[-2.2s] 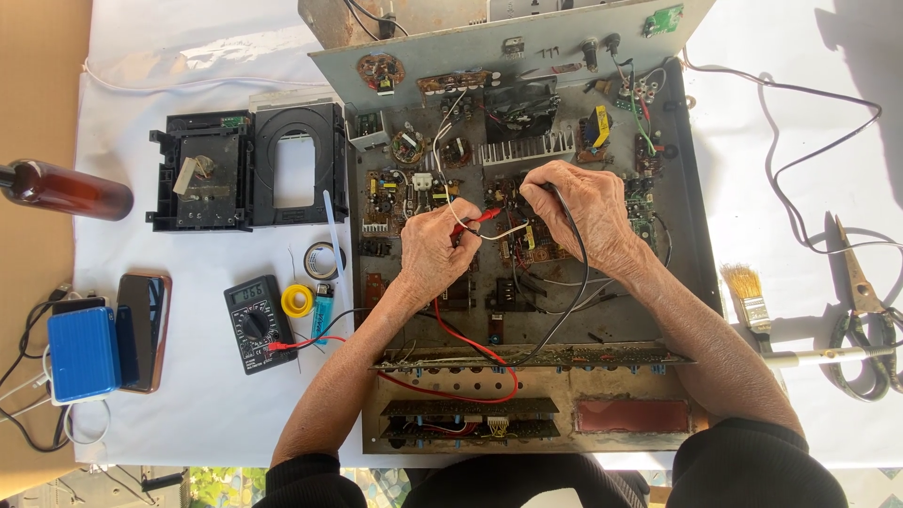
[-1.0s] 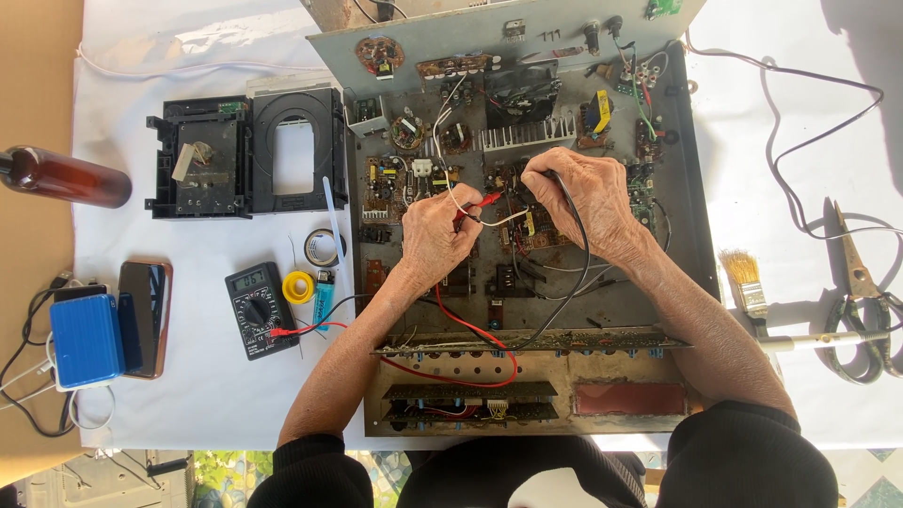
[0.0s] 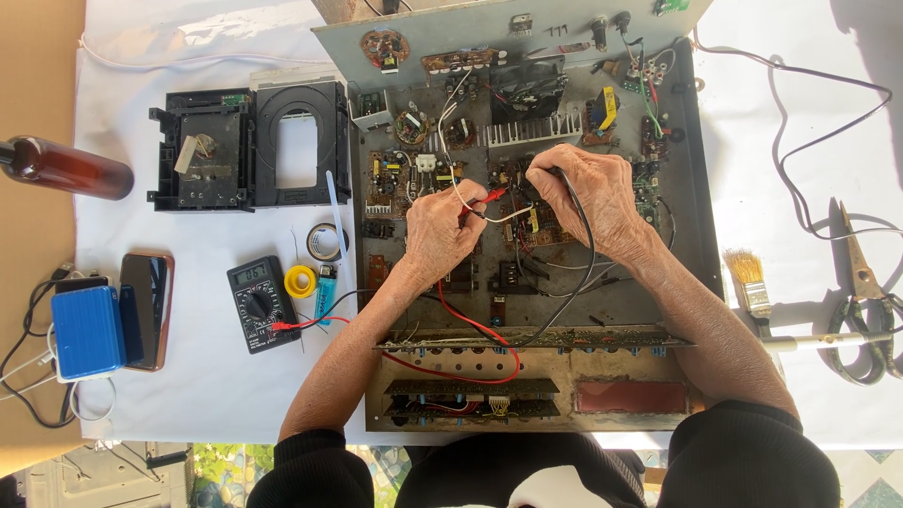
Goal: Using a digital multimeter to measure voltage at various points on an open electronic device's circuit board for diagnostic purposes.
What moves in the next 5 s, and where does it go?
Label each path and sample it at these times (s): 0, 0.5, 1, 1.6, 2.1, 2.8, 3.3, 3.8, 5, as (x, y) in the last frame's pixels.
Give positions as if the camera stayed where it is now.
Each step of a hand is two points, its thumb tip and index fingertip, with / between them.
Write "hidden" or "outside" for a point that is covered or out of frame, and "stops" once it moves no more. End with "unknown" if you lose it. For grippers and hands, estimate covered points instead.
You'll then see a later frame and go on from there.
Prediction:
right hand: (533, 163)/(530, 170) (533, 165)/(532, 172) (534, 164)/(533, 172) (529, 169)/(530, 172) (521, 180)/(527, 179) (526, 179)/(527, 179) stops

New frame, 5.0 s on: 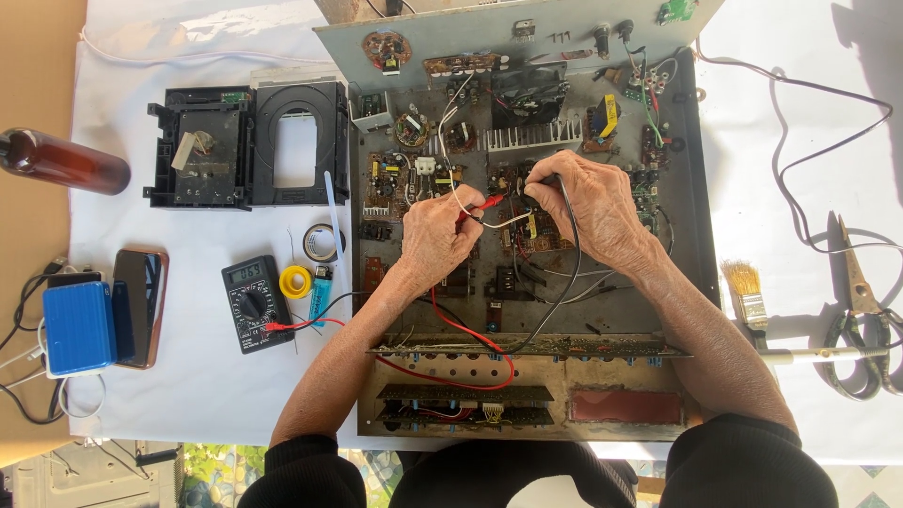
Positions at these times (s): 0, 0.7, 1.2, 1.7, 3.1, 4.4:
black multimeter probe: (549, 179) (539, 183) (531, 189) (534, 188) (551, 186) (544, 190)
right hand: (530, 181)/(532, 179) (522, 191)/(523, 182) (512, 193)/(515, 190) (512, 191)/(516, 189) (529, 184)/(529, 184) (524, 186)/(526, 186)

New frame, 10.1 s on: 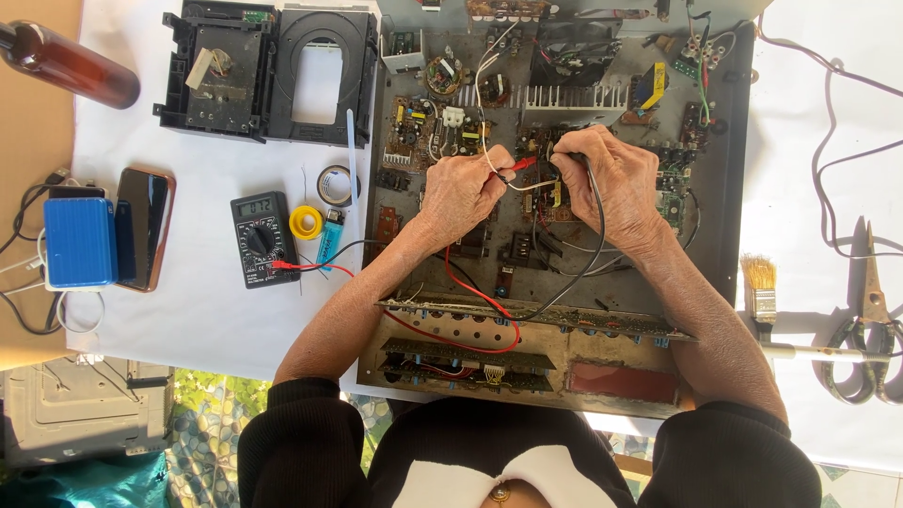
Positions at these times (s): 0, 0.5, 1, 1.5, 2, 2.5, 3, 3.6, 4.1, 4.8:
black multimeter probe: (576, 157) (582, 149) (575, 151) (581, 149) (584, 146) (580, 148) (581, 149) (579, 150) (587, 150) (594, 143)
left hand: (512, 171)/(502, 176) (510, 169)/(499, 173) (504, 166)/(493, 158) (509, 173)/(500, 175) (507, 164)/(492, 172) (489, 168)/(498, 168) (489, 167)/(498, 167) (497, 166)/(495, 156) (512, 179)/(500, 181) (510, 174)/(503, 173)
right hand: (555, 148)/(558, 144) (567, 141)/(573, 154) (561, 150)/(583, 158) (563, 143)/(565, 143) (563, 140)/(568, 144) (563, 141)/(567, 148) (562, 141)/(569, 149) (564, 146)/(563, 151) (569, 140)/(569, 143) (575, 134)/(572, 139)

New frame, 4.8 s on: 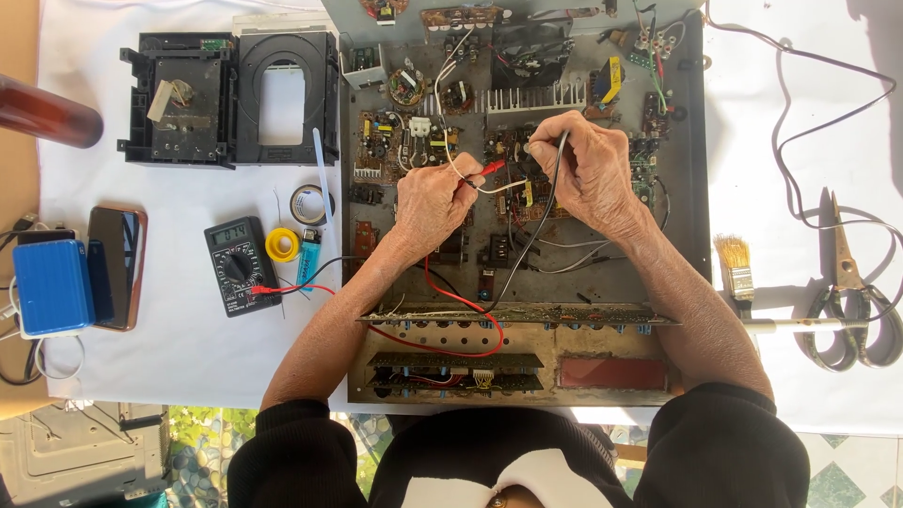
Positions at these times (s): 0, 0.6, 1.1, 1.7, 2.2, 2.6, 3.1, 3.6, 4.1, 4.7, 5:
black multimeter probe: (556, 143) (551, 143) (557, 141) (534, 161) stops
right hand: (537, 135)/(534, 140) (532, 138)/(536, 139) (536, 136)/(536, 133) (519, 155)/(521, 156) (518, 157)/(520, 161) (516, 158)/(518, 162) (519, 158)/(522, 158) (518, 154)/(522, 156) stops

